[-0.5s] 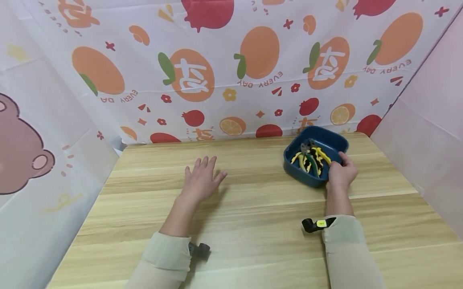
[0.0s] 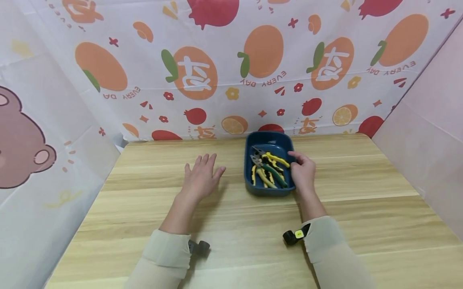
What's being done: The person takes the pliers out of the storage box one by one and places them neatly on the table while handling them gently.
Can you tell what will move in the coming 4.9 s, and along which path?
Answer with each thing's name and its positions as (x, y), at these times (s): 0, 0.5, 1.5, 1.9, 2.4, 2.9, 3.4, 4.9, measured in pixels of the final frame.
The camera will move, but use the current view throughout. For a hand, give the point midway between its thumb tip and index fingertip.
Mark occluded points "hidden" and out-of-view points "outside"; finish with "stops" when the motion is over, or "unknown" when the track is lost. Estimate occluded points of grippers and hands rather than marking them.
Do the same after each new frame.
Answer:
dark blue plastic storage box: (270, 164) (233, 170) (196, 170) stops
green-handled pliers: (263, 169) (263, 169) (263, 169) (189, 176) (190, 178) (191, 168) (205, 155) (237, 171)
left hand: (207, 161) (200, 159) (161, 164) unknown
right hand: (280, 159) (238, 165) (191, 167) (173, 182) (178, 184) (178, 170) (190, 156) (225, 164)

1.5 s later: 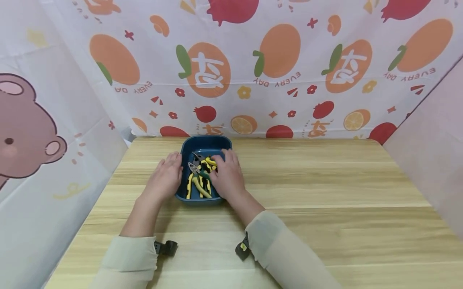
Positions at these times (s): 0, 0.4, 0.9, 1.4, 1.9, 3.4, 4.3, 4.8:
green-handled pliers: (199, 175) (197, 174) (198, 177) (200, 166) (215, 154) (246, 171) stops
right hand: (199, 165) (181, 180) (186, 182) (187, 168) (200, 154) (233, 164) (229, 167) (229, 167)

